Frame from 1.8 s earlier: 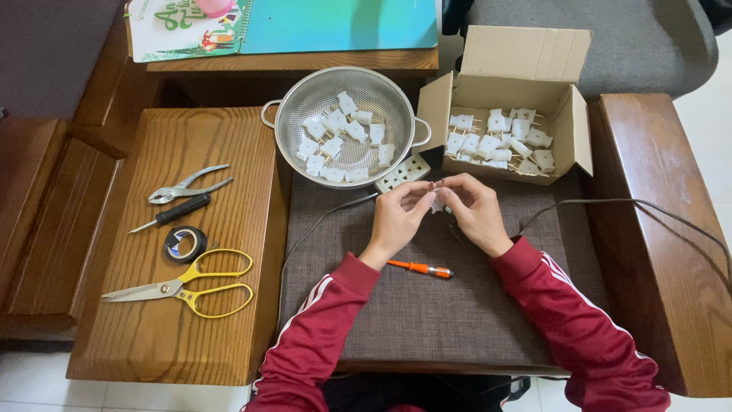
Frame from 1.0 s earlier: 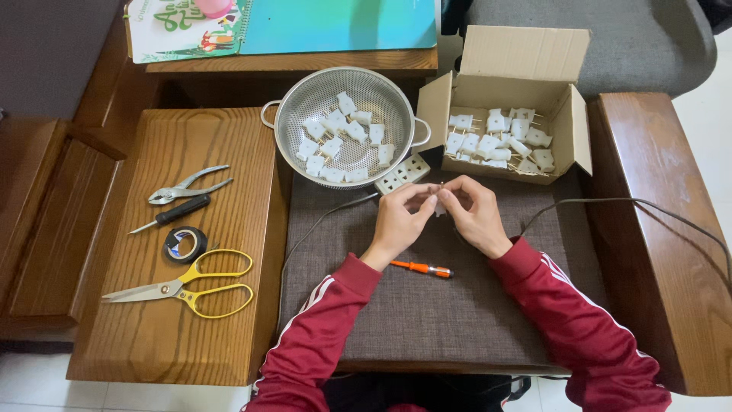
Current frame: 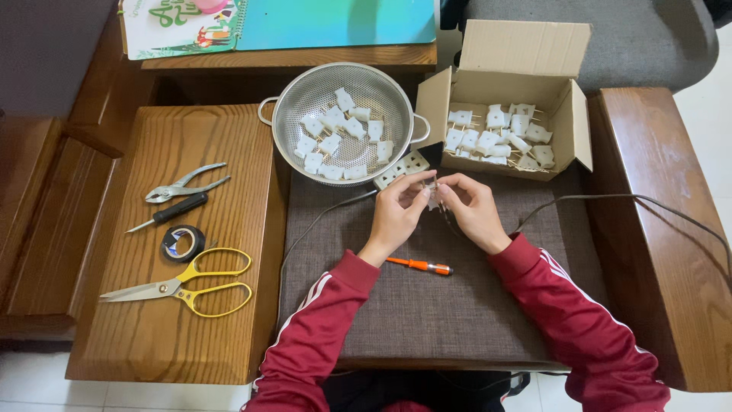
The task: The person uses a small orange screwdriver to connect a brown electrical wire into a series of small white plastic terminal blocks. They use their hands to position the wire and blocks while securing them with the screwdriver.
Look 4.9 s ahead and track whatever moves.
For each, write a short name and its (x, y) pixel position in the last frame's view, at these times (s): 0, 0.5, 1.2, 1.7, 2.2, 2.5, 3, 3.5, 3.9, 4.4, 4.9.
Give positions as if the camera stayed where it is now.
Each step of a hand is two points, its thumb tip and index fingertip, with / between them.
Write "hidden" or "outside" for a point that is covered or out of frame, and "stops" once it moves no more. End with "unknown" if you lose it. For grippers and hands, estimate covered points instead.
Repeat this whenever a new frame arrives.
left hand: (429, 190)/(434, 172) (431, 190)/(436, 171) (431, 191)/(434, 174) (434, 192)/(437, 175) (433, 193)/(438, 176) (432, 191)/(436, 180) (433, 190)/(433, 180) (430, 192)/(430, 186) (423, 186)/(423, 183) (424, 185)/(424, 181) (414, 180)/(414, 179)
right hand: (439, 185)/(433, 185) (437, 189)/(432, 181) (440, 187)/(441, 183) (439, 186)/(440, 174) (436, 187)/(430, 187) (437, 190)/(433, 188) (437, 191)/(430, 186) (431, 199)/(427, 188) stops

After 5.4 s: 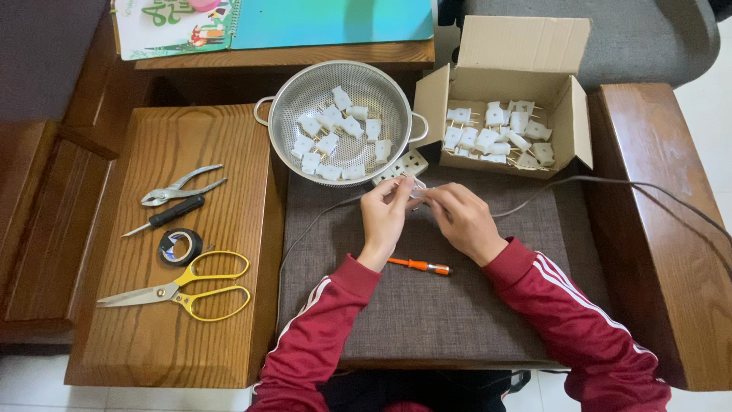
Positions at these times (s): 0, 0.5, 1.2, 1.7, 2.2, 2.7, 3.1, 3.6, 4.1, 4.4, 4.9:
white plug housing cover: hidden hidden hidden hidden (439, 199) (445, 191) (444, 191) (428, 195) (423, 192) (424, 181) (429, 187)
left hand: (410, 179)/(413, 180) (420, 180)/(421, 178) (409, 177)/(413, 175) (414, 178)/(416, 174) (410, 177)/(411, 174) (411, 178)/(411, 176) (411, 177)/(413, 178) (418, 184)/(422, 187) (418, 182)/(423, 187) (429, 189)/(422, 178) (433, 193)/(431, 176)
right hand: (432, 199)/(423, 193) (431, 199)/(425, 191) (433, 197)/(427, 194) (434, 198)/(433, 185) (444, 195)/(445, 183) (447, 200)/(446, 186) (447, 198)/(443, 185) (424, 204)/(429, 191) (427, 201)/(426, 192) (433, 195)/(429, 185) (437, 194)/(434, 181)

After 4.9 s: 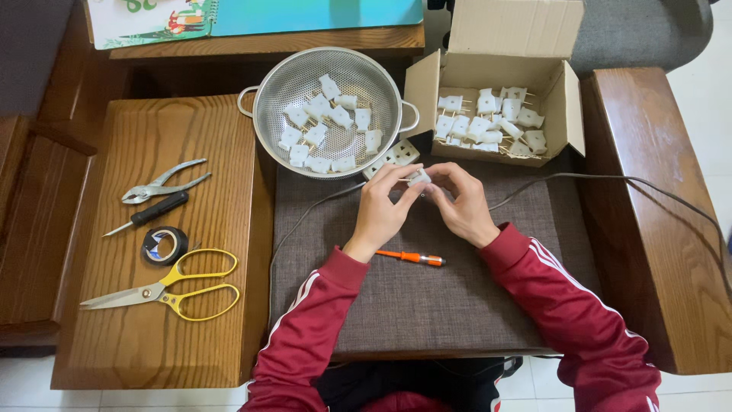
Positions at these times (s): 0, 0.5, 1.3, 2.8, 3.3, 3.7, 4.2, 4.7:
white plug housing cover: (420, 177) (425, 172) (426, 177) (426, 172) (436, 161) (437, 165) (432, 168) (432, 168)
left hand: (424, 184)/(421, 166) (413, 176)/(414, 169) (411, 176)/(417, 171) (411, 173)/(412, 164) (407, 173)/(410, 168) (402, 171)/(405, 165) (416, 177)/(407, 164) (410, 174)/(406, 162)
right hand: (428, 185)/(425, 171) (429, 181)/(429, 168) (429, 184)/(428, 172) (426, 184)/(423, 164) (435, 174)/(439, 156) (437, 174)/(443, 159) (422, 190)/(424, 178) (422, 191)/(423, 180)

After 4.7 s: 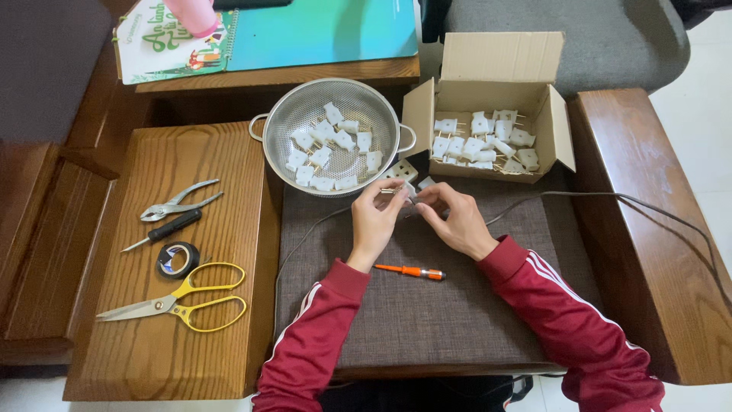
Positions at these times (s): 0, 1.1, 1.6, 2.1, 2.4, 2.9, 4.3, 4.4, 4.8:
white plug housing base: (409, 192) (422, 193) (413, 210) stops
left hand: (408, 191)/(403, 180) (411, 194)/(412, 189) (403, 188)/(399, 183) (408, 190)/(405, 180) (417, 195)/(417, 188) (425, 203)/(424, 197) (418, 198)/(411, 182) (414, 195)/(406, 180) (411, 194)/(405, 179)
right hand: (419, 207)/(421, 197) (417, 211)/(419, 207) (424, 201)/(423, 197) (414, 214)/(412, 210) (429, 198)/(426, 192) (426, 196)/(422, 192) (419, 208)/(415, 213) (423, 201)/(417, 205) (423, 217)/(418, 201)

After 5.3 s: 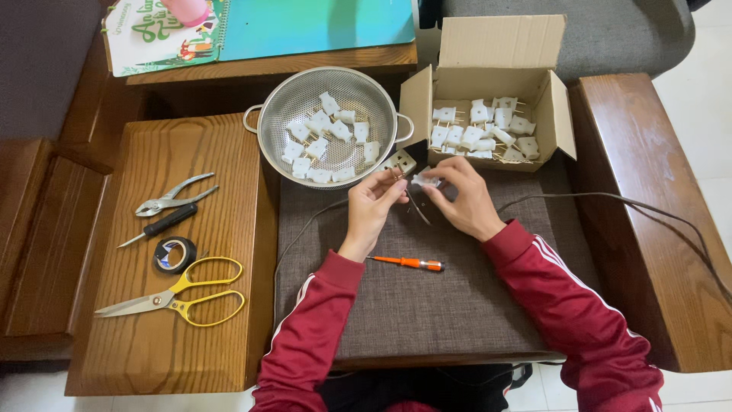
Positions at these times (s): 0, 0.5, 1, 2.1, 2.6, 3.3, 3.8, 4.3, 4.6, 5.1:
white plug housing base: (426, 181) (424, 179) (427, 191) (418, 195) stops
left hand: (406, 182)/(401, 169) (404, 182)/(401, 171) (412, 185)/(407, 174) (414, 185)/(417, 182) (416, 188)/(417, 184) (412, 187)/(410, 180) (415, 187)/(414, 180) (414, 189)/(414, 182) (415, 188)/(414, 182) (415, 186)/(413, 173)
right hand: (426, 188)/(425, 174) (428, 186)/(432, 165) (425, 197)/(424, 184) (418, 198)/(421, 174) (417, 199)/(419, 179) (416, 201)/(417, 188) stops

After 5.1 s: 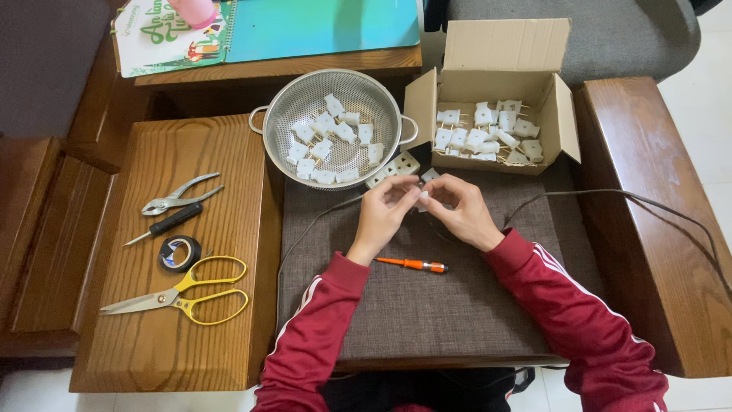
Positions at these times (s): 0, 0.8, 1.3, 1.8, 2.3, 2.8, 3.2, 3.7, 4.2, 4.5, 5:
white plug housing base: (422, 201) (426, 198) (428, 199) (430, 199) (430, 200) (431, 202) (427, 196) (421, 190) (420, 191) (419, 196) (411, 188)
left hand: (419, 189)/(417, 176) (429, 200)/(421, 176) (427, 196)/(421, 178) (423, 196)/(418, 176) (427, 197)/(425, 187) (427, 196)/(426, 188) (422, 194)/(417, 181) (425, 194)/(415, 173) (418, 190)/(423, 176) (414, 189)/(420, 177) (402, 178)/(405, 167)
right hand: (422, 200)/(422, 191) (428, 198)/(429, 190) (426, 199)/(430, 192) (434, 186)/(432, 187) (429, 188)/(432, 188) (427, 194)/(432, 191) (424, 194)/(428, 186) (428, 192)/(424, 183) (430, 189)/(428, 177) (428, 190)/(424, 176) (421, 201)/(423, 193)

